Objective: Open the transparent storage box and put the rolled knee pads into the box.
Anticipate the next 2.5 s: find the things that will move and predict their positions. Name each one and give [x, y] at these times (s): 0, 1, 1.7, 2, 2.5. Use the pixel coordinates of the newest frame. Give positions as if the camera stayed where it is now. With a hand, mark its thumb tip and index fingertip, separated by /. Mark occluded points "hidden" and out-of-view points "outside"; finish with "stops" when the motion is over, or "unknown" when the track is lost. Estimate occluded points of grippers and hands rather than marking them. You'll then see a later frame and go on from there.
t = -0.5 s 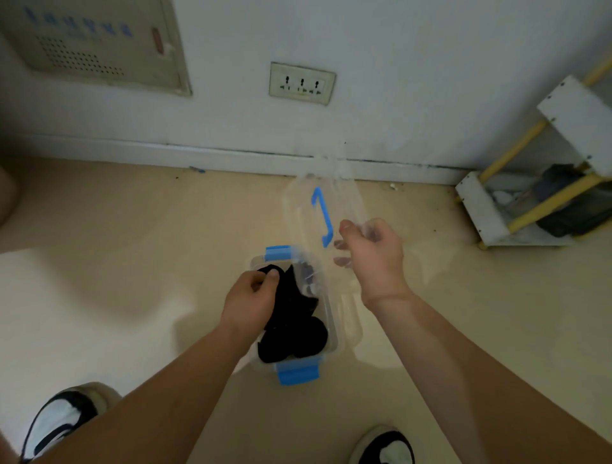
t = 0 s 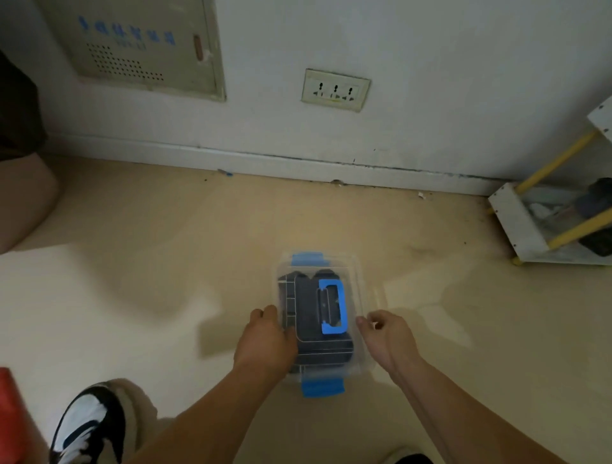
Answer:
transparent storage box with blue latches: [316, 327] [300, 336] [299, 333] [303, 336] [342, 279]
transparent lid with blue handle: [322, 310] [301, 329] [301, 327] [304, 331] [342, 273]
black rolled knee pads: [315, 320] [298, 333] [296, 330] [299, 334] [339, 278]
left hand: [288, 322]/[278, 317] [247, 313]/[224, 300] [260, 340]/[256, 355] [257, 338]/[254, 364] [305, 302]/[300, 285]
right hand: [356, 316]/[363, 318] [366, 307]/[380, 328] [346, 300]/[344, 300] [352, 315]/[355, 318] [381, 295]/[376, 303]

